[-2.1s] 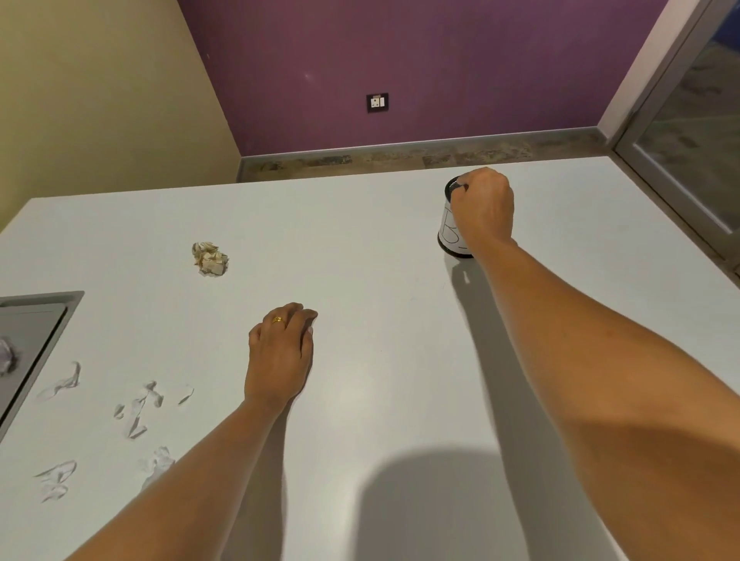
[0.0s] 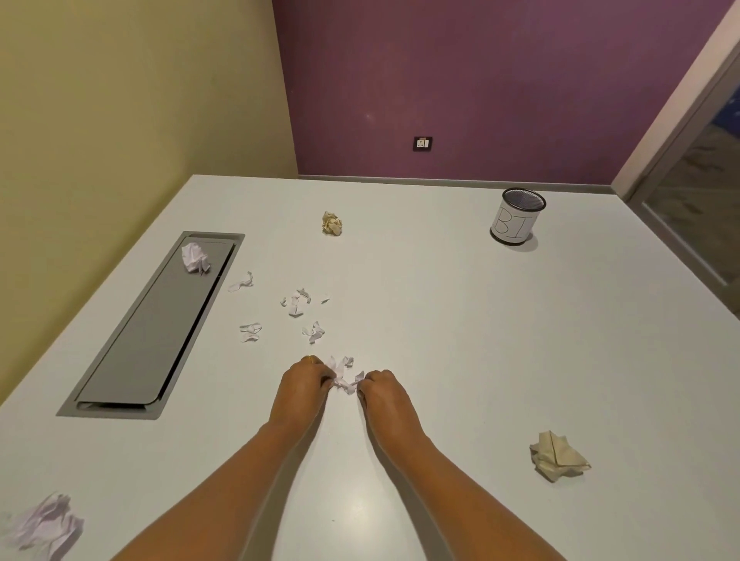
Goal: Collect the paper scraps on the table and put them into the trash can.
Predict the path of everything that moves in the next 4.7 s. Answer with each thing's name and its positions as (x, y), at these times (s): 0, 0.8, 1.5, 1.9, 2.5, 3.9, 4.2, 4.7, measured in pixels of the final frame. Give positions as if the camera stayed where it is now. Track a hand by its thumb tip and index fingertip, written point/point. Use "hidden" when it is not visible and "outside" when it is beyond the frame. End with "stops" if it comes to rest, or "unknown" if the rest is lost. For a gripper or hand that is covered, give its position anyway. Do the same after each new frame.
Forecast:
white paper scraps: (339, 372) (404, 321) (520, 207) (523, 193) hidden hidden hidden hidden
white paper scraps: (356, 381) (447, 341) (539, 206) (530, 189) hidden hidden hidden hidden
white paper scraps: hidden hidden hidden hidden hidden (321, 396) (326, 403) (390, 370)
left hand: (329, 374)/(333, 370) (401, 329)/(403, 325) (515, 210)/(518, 212) (522, 195)/(525, 189) (495, 227)/(496, 221) (265, 378)/(258, 360) (265, 379)/(258, 361) (342, 376)/(339, 368)
right hand: (367, 409)/(364, 410) (460, 353)/(461, 362) (543, 209)/(535, 214) (537, 195)/(527, 194) (539, 224)/(525, 226) (335, 392)/(327, 384) (339, 392)/(336, 397) (404, 361)/(398, 370)

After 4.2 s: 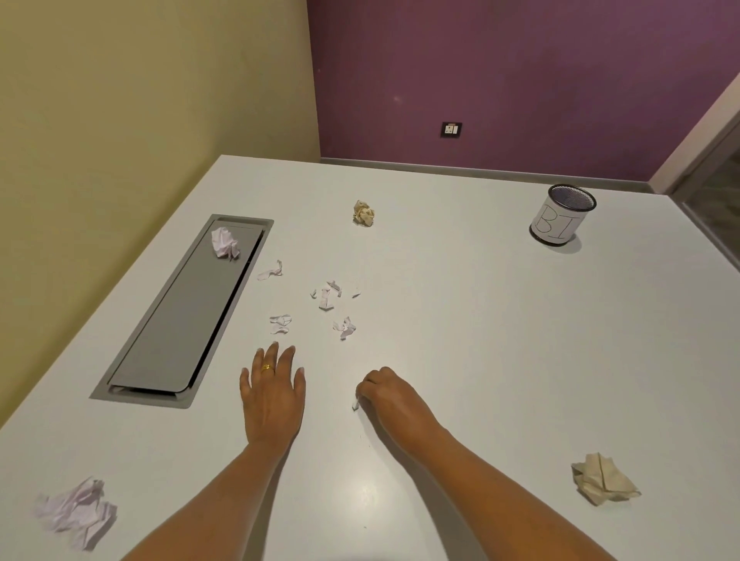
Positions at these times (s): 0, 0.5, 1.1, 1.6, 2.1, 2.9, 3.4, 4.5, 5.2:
white paper scraps: (356, 404) (424, 374) (564, 229) (585, 186) hidden hidden hidden hidden hidden
crumpled white paper scrap: (346, 329) (346, 329) (346, 329) (346, 329) (346, 329) (346, 329) (344, 328) (459, 348) hidden
left hand: (295, 374)/(288, 355) (374, 377)/(370, 367) (447, 304)/(430, 294) (449, 293)/(433, 283) (448, 294)/(433, 285) (413, 359)/(407, 344) (336, 389)/(329, 382) (379, 372)/(369, 355) (441, 298)/(420, 293)
right hand: (371, 393)/(366, 398) (440, 366)/(432, 374) (572, 228)/(563, 229) (588, 188)/(587, 187) (599, 198)/(591, 193) (450, 310)/(444, 305) (358, 343)/(342, 314) (469, 352)/(474, 352) (579, 223)/(571, 231)

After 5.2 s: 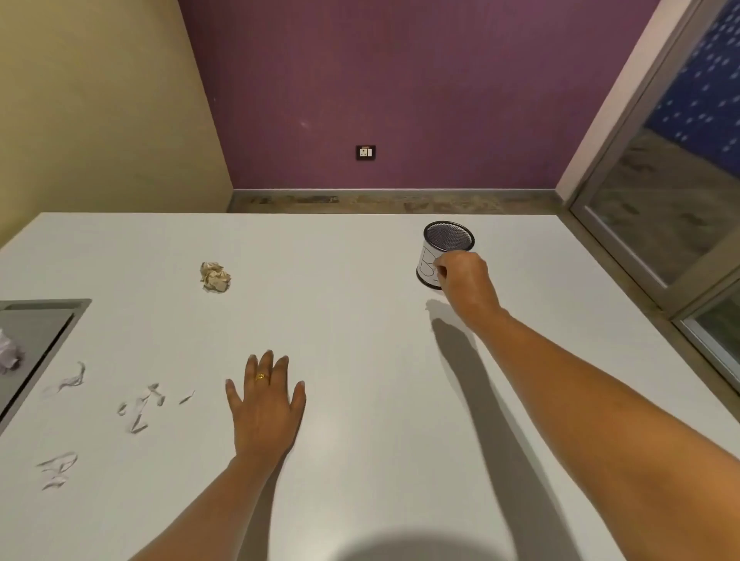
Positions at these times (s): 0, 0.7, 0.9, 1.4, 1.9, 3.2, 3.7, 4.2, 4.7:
torn white paper bits: (140, 408) (140, 408) (140, 408) (140, 408) (140, 408) (121, 410) hidden hidden hidden
small white paper sliver: (186, 398) (186, 398) (186, 398) (186, 398) (186, 398) (200, 396) (215, 399) (299, 381) (434, 284)
left hand: (299, 384)/(283, 374) (296, 378)/(281, 366) (296, 378)/(280, 365) (287, 399)/(279, 383) (201, 464)/(195, 443) (161, 445)/(138, 412) (126, 427)/(147, 406) (211, 400)/(224, 402) (379, 285)/(389, 283)
right hand: (449, 272)/(445, 280) (456, 237)/(446, 235) (461, 239)/(452, 236) (377, 337)/(370, 338) (225, 399)/(215, 372) (214, 403)/(223, 419) (230, 403)/(243, 415) (316, 386)/(311, 393) (440, 287)/(434, 287)

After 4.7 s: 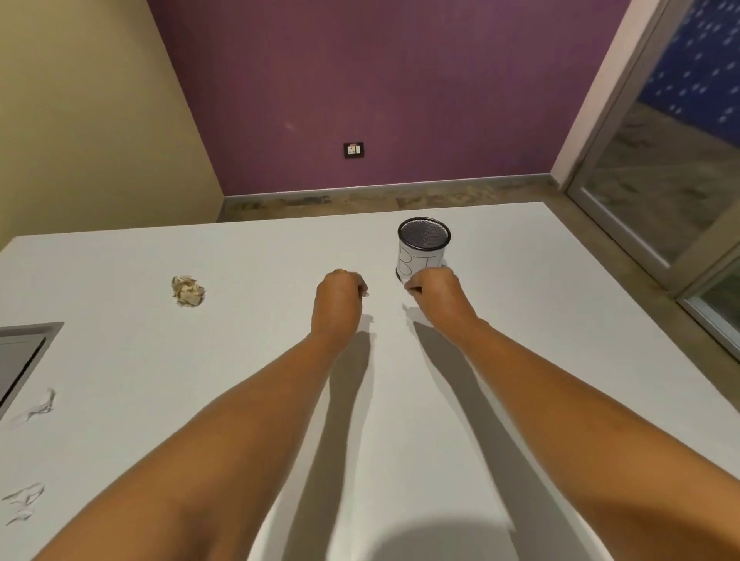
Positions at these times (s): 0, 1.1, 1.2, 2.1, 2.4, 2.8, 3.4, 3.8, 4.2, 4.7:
white paper shreds: (23, 502) (23, 502) (23, 502) (23, 502) (23, 502) (23, 502) (12, 519) (106, 496) (193, 474) (295, 449)
left hand: (350, 290)/(362, 286) (402, 218)/(410, 221) (403, 222)/(409, 225) (279, 452)/(298, 437) (137, 530)/(159, 512) outside outside outside outside (209, 472)/(192, 451)
right hand: (415, 287)/(409, 287) (439, 222)/(435, 221) (440, 221)/(435, 219) (359, 434)/(345, 429) (261, 520)/(253, 513) outside (21, 542)/(4, 485) (38, 536)/(27, 559) (86, 555)/outside (314, 448)/(307, 460)

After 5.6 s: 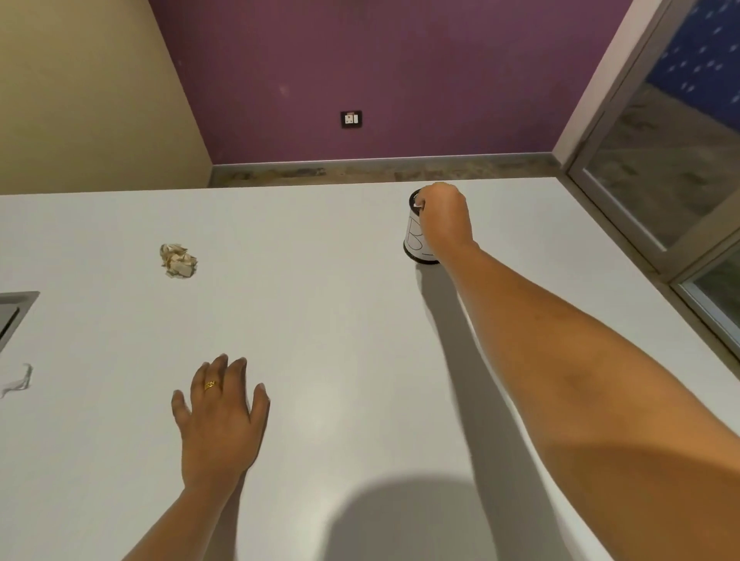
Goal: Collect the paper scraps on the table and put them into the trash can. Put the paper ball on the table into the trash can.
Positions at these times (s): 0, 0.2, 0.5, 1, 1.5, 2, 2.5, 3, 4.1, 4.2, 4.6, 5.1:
curled white paper strip: (17, 382) (17, 382) (17, 382) (17, 382) (17, 382) (17, 382) (26, 374) (116, 391) (431, 218) (430, 209) hidden hidden
left hand: (259, 389)/(240, 374) (260, 388)/(242, 373) (260, 388)/(241, 373) (260, 388)/(241, 372) (151, 417)/(131, 399) (49, 450)/(14, 439) (53, 447)/(15, 439) (49, 447)/(14, 438) (339, 368)/(325, 351) stops
right hand: (431, 206)/(421, 213) (446, 207)/(435, 203) (444, 205)/(432, 201) (414, 233)/(400, 229) (256, 330)/(248, 330) (70, 402)/(54, 366) (53, 404)/(19, 379) (129, 384)/(128, 383) (447, 216)/(437, 221) (456, 208)/(444, 210) (449, 196)/(441, 187) (452, 280)/(437, 273)

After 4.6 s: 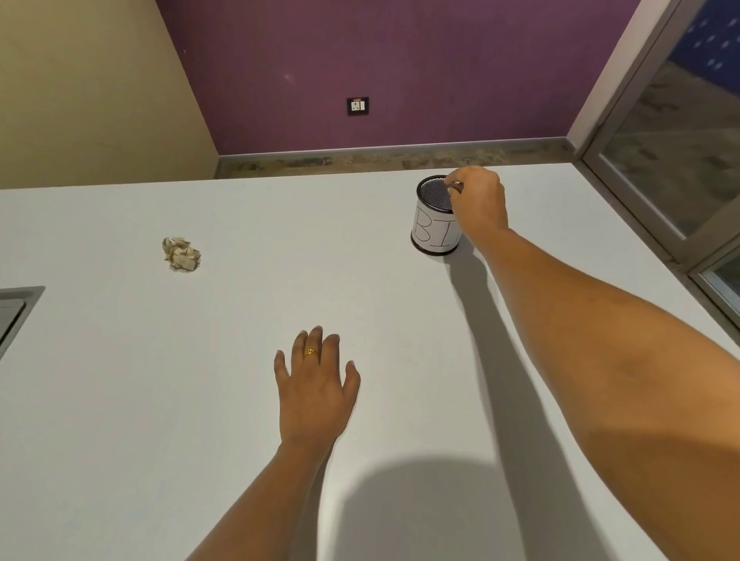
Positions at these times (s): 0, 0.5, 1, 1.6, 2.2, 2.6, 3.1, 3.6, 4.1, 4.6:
beige crumpled paper ball: hidden hidden outside outside outside outside (436, 557) (455, 413) (464, 261) (470, 160)
left hand: (345, 365)/(331, 349) (346, 369)/(330, 352) (347, 490)/(334, 451) outside outside outside outside (343, 418)/(346, 415) (328, 330)/(332, 327) (325, 325)/(320, 317)
right hand: (460, 185)/(451, 176) (462, 273)/(447, 267) (490, 454)/(475, 444) outside outside outside outside/(417, 525) (425, 380)/(468, 436) (458, 212)/(453, 237) (461, 160)/(454, 164)

